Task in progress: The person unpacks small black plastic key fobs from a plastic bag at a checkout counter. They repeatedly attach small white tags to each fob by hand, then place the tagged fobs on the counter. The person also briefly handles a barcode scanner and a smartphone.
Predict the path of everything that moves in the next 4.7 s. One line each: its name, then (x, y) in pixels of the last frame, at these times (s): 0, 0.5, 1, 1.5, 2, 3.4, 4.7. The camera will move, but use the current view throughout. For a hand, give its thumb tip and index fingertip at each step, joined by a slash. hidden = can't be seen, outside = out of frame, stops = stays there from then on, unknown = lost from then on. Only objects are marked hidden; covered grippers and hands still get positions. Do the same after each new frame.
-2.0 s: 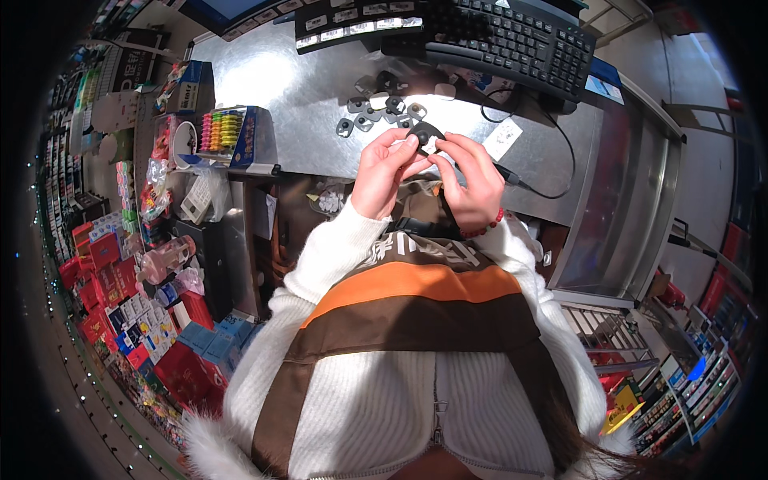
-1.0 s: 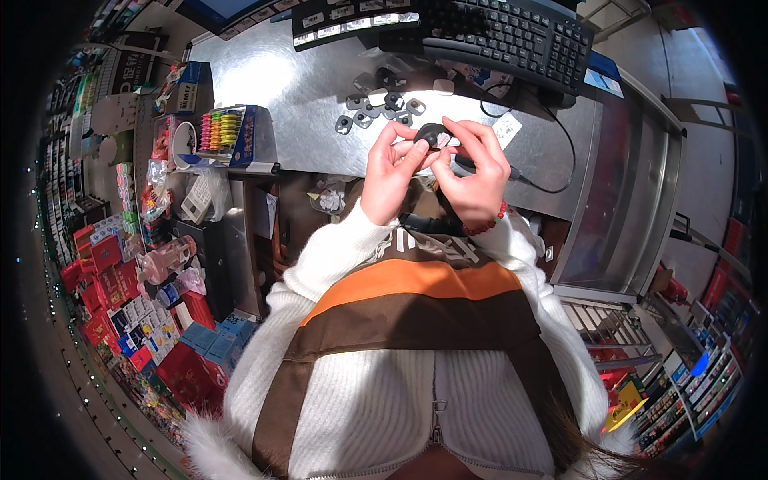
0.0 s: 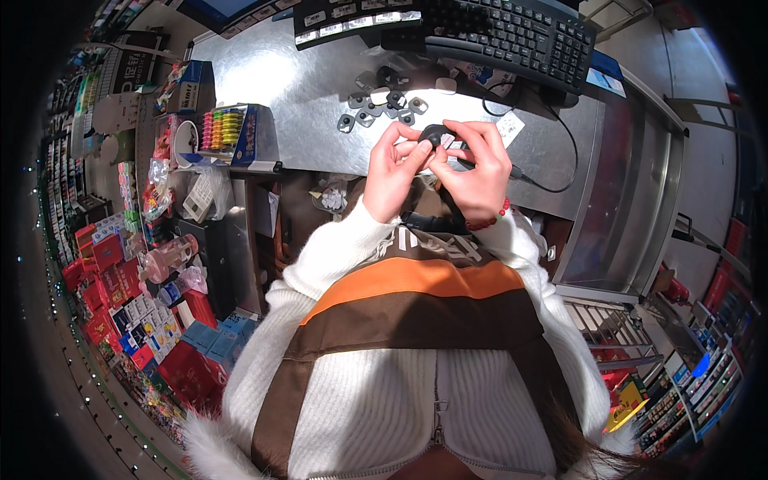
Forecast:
right hand: (440, 149)/(446, 121) (441, 150)/(446, 122) (449, 154)/(456, 142) (443, 153)/(452, 149) (443, 152)/(453, 147) (441, 156)/(448, 153) (436, 156)/(447, 145)

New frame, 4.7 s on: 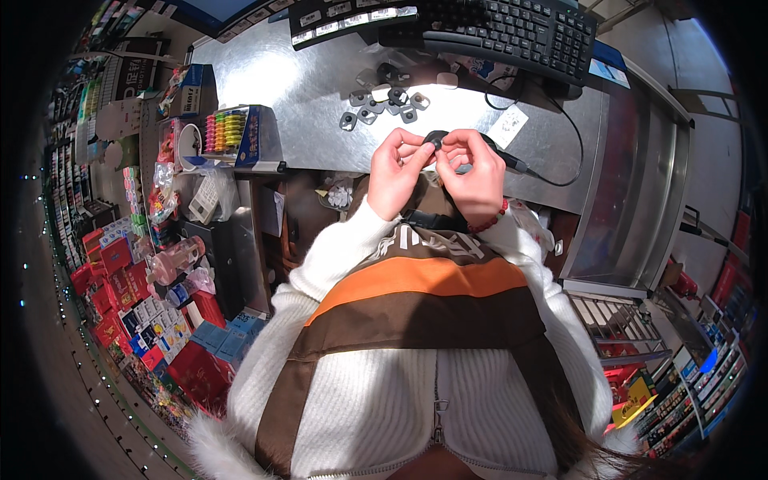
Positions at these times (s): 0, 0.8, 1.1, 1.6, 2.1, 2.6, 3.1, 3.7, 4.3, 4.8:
left hand: (429, 148)/(424, 146) (431, 150)/(427, 148) (429, 147)/(424, 146) (430, 149)/(425, 147) (421, 146)/(419, 146) (411, 139)/(414, 142) (414, 138)/(414, 139) (428, 151)/(420, 146) (429, 156)/(424, 152) (430, 157)/(424, 153)
right hand: (438, 152)/(448, 141) (439, 153)/(465, 132) (439, 151)/(465, 123) (443, 153)/(463, 126) (460, 159)/(478, 128) (512, 119)/(514, 108) (493, 126)/(498, 106) (446, 148)/(458, 133) (451, 150)/(469, 135) (450, 154)/(466, 133)

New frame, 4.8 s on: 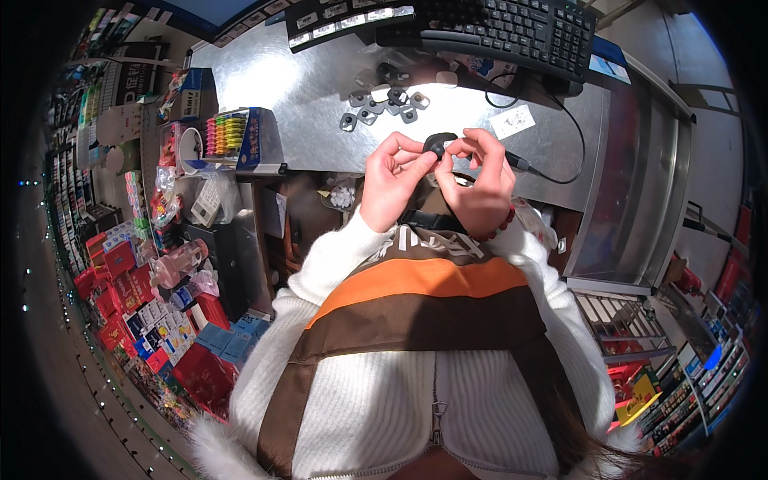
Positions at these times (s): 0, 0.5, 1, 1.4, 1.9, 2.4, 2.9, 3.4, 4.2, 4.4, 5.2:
black plastic fob with white label: (440, 145) (444, 151) (433, 151) (433, 154) (431, 152) (431, 159) (431, 162) (430, 162) (433, 165) (433, 163) (436, 170)
left hand: (430, 157)/(423, 153) (432, 164)/(426, 156) (424, 158)/(421, 154) (422, 161)/(421, 158) (420, 160)/(417, 158) (420, 166)/(416, 165) (420, 171)/(417, 166) (421, 171)/(418, 166) (423, 171)/(420, 169) (422, 172)/(421, 168) (432, 172)/(427, 171)
right hand: (450, 154)/(465, 132) (452, 158)/(463, 145) (449, 164)/(449, 153) (448, 166)/(449, 156) (446, 167)/(448, 157) (446, 168)/(447, 162) (444, 172)/(446, 164) (445, 171)/(448, 162) (443, 175)/(446, 163) (444, 174)/(446, 164) (452, 174)/(456, 169)

